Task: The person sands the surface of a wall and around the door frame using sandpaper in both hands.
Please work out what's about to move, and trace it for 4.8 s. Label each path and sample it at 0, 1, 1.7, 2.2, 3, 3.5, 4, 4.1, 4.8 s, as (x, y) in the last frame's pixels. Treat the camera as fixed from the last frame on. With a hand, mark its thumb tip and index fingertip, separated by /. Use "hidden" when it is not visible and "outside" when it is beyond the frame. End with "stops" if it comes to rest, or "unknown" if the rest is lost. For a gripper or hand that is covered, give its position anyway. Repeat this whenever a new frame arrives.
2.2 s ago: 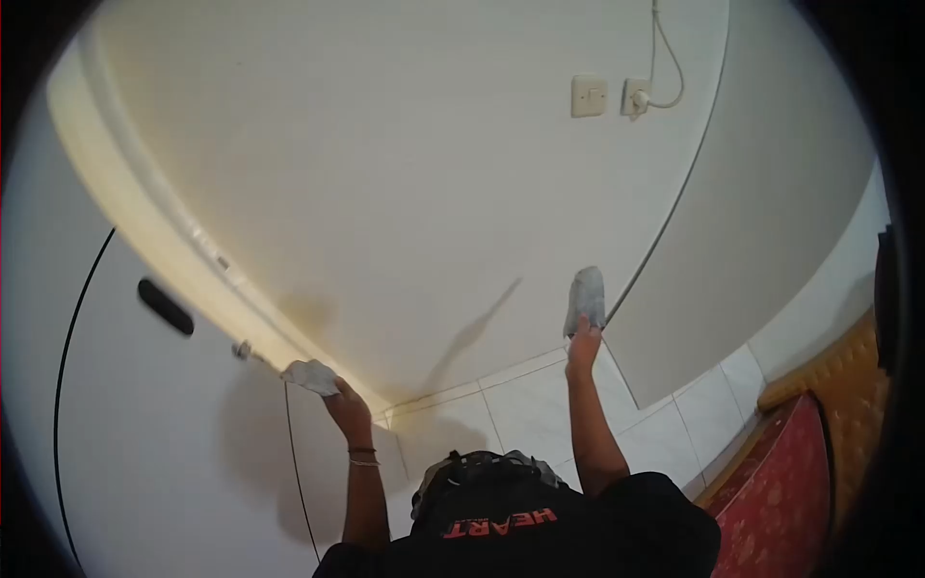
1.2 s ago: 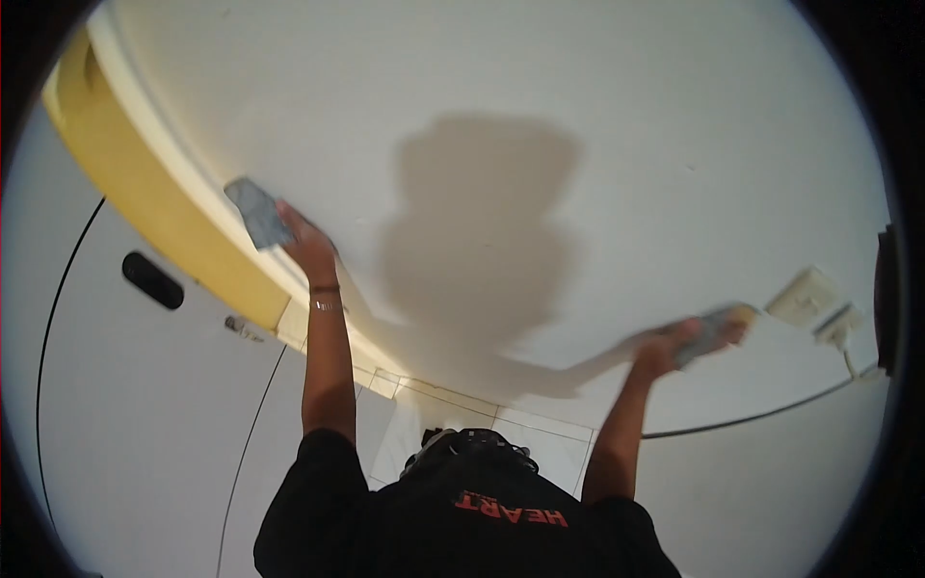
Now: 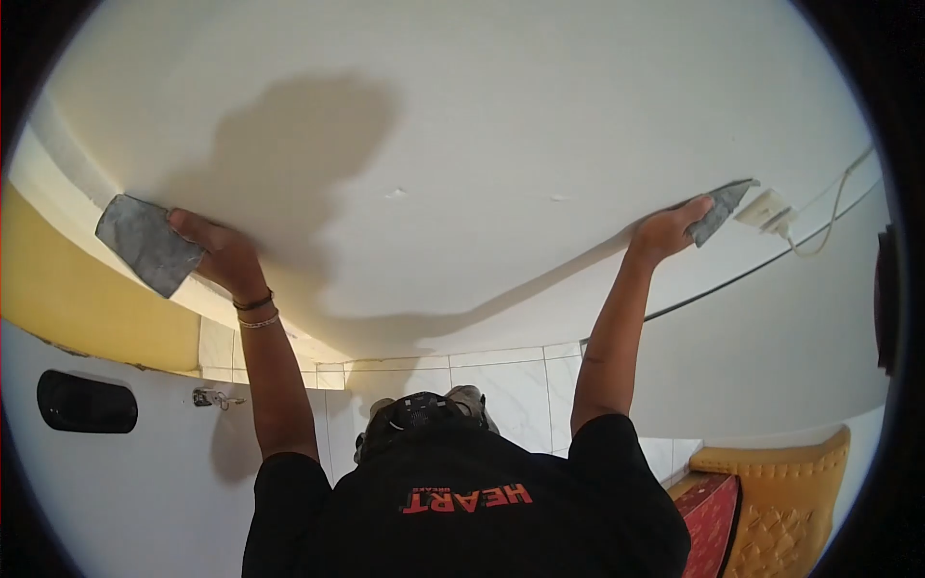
gray and yellow sandpaper sheet: (147, 244) (311, 144) outside hidden hidden hidden hidden outside (177, 231)
gray and yellow sandpaper sheet: (720, 210) hidden hidden hidden hidden hidden hidden hidden (565, 219)
left hand: (212, 206)/(193, 208) (301, 137)/(237, 97) unknown

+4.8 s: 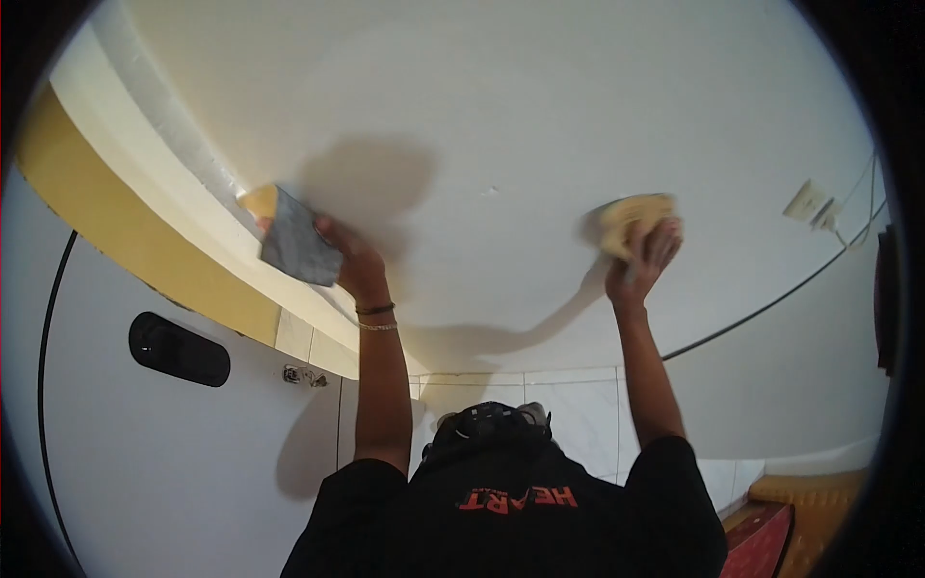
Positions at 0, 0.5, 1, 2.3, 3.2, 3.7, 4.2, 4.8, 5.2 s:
gray and yellow sandpaper sheet: (293, 234) (353, 296) (423, 294) (634, 263) (477, 257) (469, 261) (457, 266) (465, 264) (452, 265)
gray and yellow sandpaper sheet: (636, 227) (579, 305) (574, 278) (721, 250) (781, 248) (781, 252) (788, 247) stops
left hand: (338, 227)/(310, 222) (391, 299)/(386, 304) (439, 293)/(427, 290) (641, 251)/(620, 237) (513, 249)/(456, 254) (509, 254)/(467, 255) (497, 261)/(464, 259) (509, 256)/(474, 254) (493, 261)/(460, 256)
right hand: (615, 247)/(636, 224) (572, 304)/(574, 306) (596, 265)/(572, 262) (741, 242)/(727, 231) (772, 240)/(788, 233) (775, 241)/(789, 232) (784, 236)/(795, 231) unknown

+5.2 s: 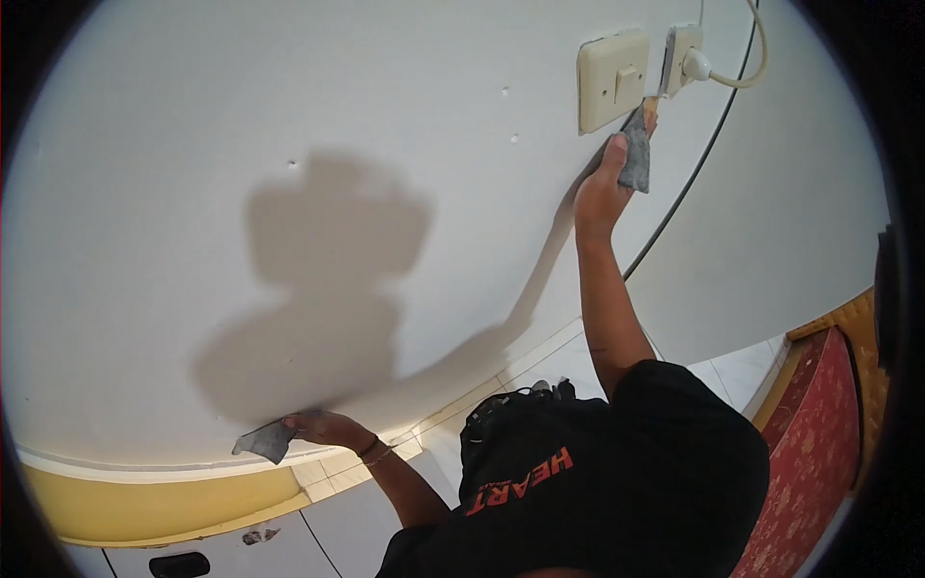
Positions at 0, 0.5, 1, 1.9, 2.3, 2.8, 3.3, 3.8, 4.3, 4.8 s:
gray and yellow sandpaper sheet: (266, 439) (239, 445) (218, 446) (179, 454) (176, 455) (176, 446) (152, 450) (176, 448) (170, 451) (169, 465)
gray and yellow sandpaper sheet: (637, 144) (614, 167) (557, 203) (470, 206) (446, 231) (447, 230) (489, 185) (511, 182) (477, 199) (473, 203)
left hand: (283, 425)/(280, 412) (255, 426)/(261, 403) (233, 432)/(232, 411) (201, 433)/(204, 430) (189, 443)/(185, 446) (188, 442)/(176, 451) (167, 441)/(157, 443) (191, 444)/(200, 419) (188, 443)/(190, 426) (185, 446)/(200, 421)
right hand: (615, 139)/(642, 117) (595, 171)/(619, 146) (527, 210)/(564, 180) (437, 212)/(474, 141) (413, 238)/(445, 178) (411, 236)/(441, 172) (432, 203)/(500, 151) (458, 202)/(493, 164) (432, 213)/(491, 150) (431, 226)/(493, 152)

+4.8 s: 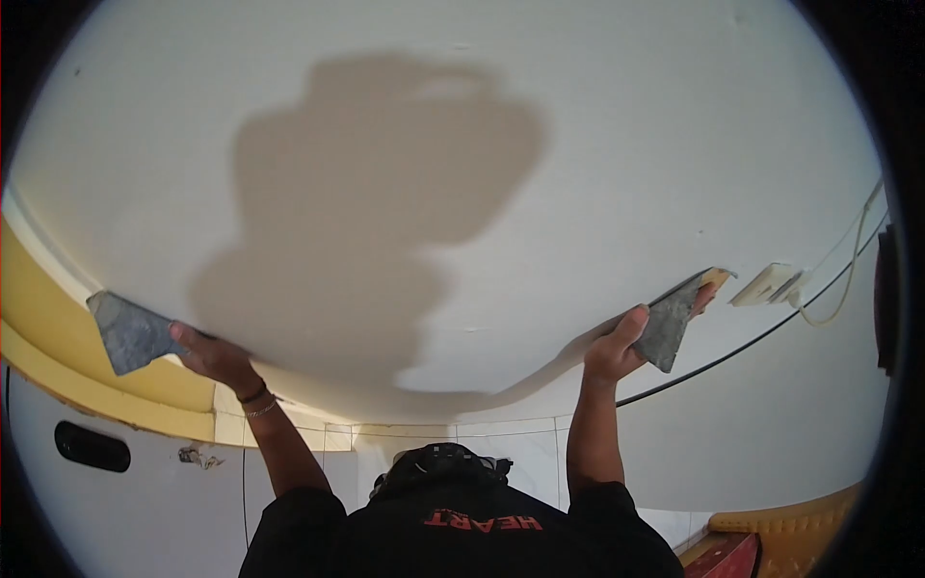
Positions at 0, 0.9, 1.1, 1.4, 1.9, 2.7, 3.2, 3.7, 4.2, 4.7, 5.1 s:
gray and yellow sandpaper sheet: (133, 332) (41, 208) (60, 219) (99, 243) (86, 242) (57, 253) (31, 200) (59, 228) (220, 359) (208, 372) (218, 368)
gray and yellow sandpaper sheet: (676, 315) (765, 196) (779, 198) (778, 203) (782, 208) (814, 205) (738, 90) (799, 76) (578, 337) (649, 362) (637, 372)
left hand: (171, 327)/(200, 307) (80, 215)/(54, 211) (98, 235)/(52, 243) (141, 264)/(83, 249) (107, 252)/(60, 249) (92, 253)/(58, 234) (58, 208)/(25, 189) (91, 250)/(66, 230) (231, 362)/(224, 354) (251, 368)/(269, 378) (252, 381)/(223, 371)
right hand: (641, 310)/(704, 290) (713, 175)/(773, 119) (744, 176)/(792, 141) (740, 180)/(781, 143) (755, 188)/(790, 160) (763, 181)/(764, 179) (691, 92)/(782, 51) (728, 72)/(749, 62) (558, 340)/(590, 324) (628, 354)/(611, 335) (617, 362)/(607, 354)

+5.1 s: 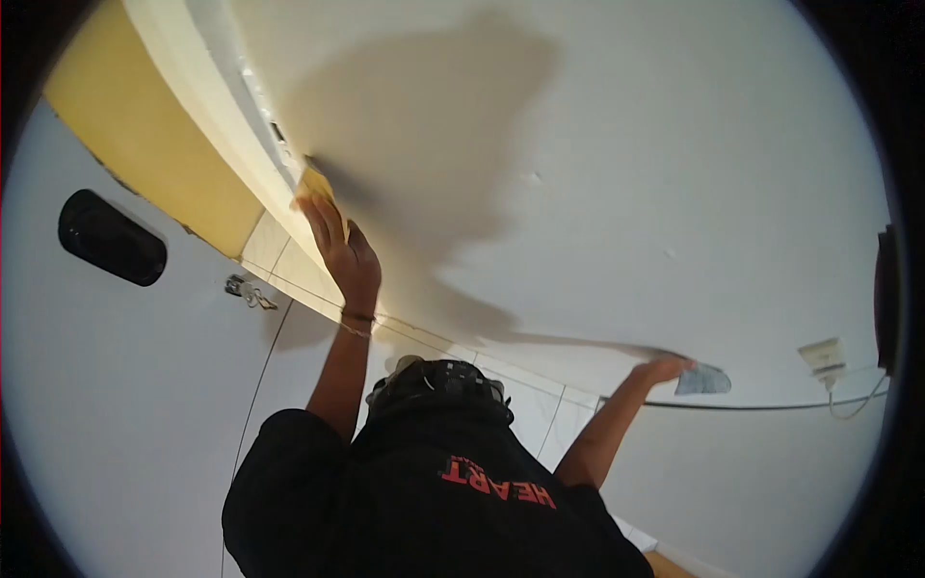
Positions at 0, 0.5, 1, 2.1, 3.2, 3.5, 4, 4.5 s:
gray and yellow sandpaper sheet: (319, 195) (335, 185) (350, 206) (419, 166) (446, 134) (308, 118) (291, 112) (285, 106)
gray and yellow sandpaper sheet: (702, 379) (712, 393) (719, 369) (667, 285) (753, 274) (808, 346) (811, 338) (806, 337)
left hand: (357, 224)/(324, 200) (363, 203)/(321, 175) (378, 213)/(354, 194) (433, 161)/(364, 119) (451, 130)/(387, 79) (338, 108)/(324, 94) (346, 99)/(328, 88) (349, 104)/(312, 92)
right hand: (695, 361)/(681, 352) (706, 375)/(693, 365) (704, 355)/(704, 352) (657, 282)/(702, 276) (726, 283)/(776, 288) (788, 331)/(804, 333) (794, 317)/(802, 312) (782, 311)/(801, 307)

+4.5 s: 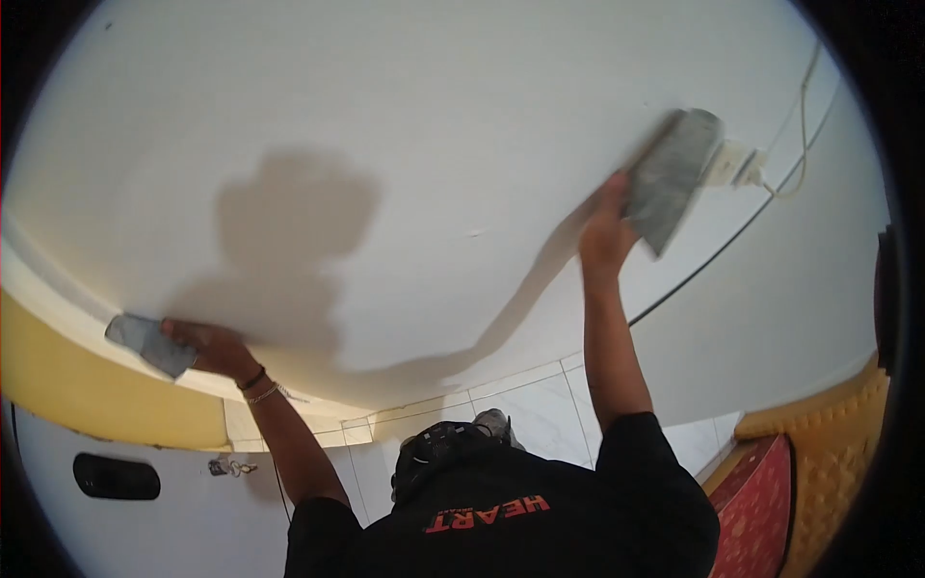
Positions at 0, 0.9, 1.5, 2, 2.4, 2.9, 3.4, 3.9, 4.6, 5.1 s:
gray and yellow sandpaper sheet: (149, 344) (267, 306) (271, 356) (247, 380) (270, 374) (353, 314) (454, 297) (336, 352) (276, 366) (276, 366)
gray and yellow sandpaper sheet: (671, 176) (608, 9) (500, 280) (602, 280) (624, 265) (718, 215) (677, 230) (677, 226) (670, 189) (688, 172)
left hand: (181, 315)/(158, 319) (260, 303)/(208, 291) (286, 341)/(258, 340) (270, 356)/(269, 341) (296, 340)/(287, 323) (402, 283)/(374, 284) (480, 275)/(434, 273) (370, 321)/(349, 325) (303, 336)/(282, 335) (302, 339)/(279, 342)
right hand: (622, 180)/(645, 155) (520, 64)/(556, 9) (497, 281)/(529, 244) (584, 281)/(591, 266) (606, 267)/(620, 256) (699, 212)/(695, 206) (666, 229)/(688, 215) (653, 224)/(680, 206) (653, 214)/(686, 182) (653, 201)/(691, 172)

